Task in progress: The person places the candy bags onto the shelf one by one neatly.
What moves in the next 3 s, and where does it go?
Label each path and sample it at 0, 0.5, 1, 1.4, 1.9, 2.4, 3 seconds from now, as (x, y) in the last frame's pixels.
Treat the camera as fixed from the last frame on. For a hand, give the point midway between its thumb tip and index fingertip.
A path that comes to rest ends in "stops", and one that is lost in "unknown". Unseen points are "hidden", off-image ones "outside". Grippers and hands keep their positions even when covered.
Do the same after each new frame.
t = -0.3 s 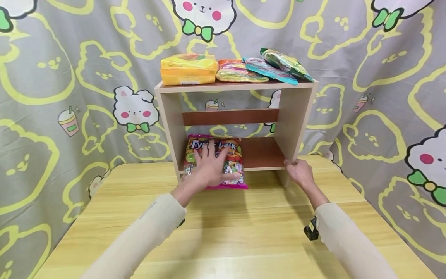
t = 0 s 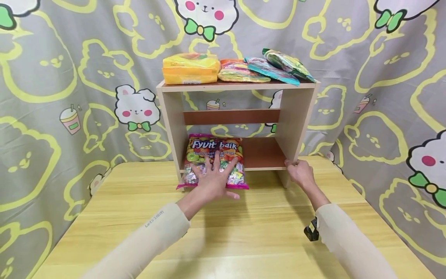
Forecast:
pink fruit candy bag: (215, 162) (214, 162) (214, 160) (212, 156) (211, 151) stops
left hand: (238, 177) (231, 175) (233, 171) (231, 166) (229, 161) unknown

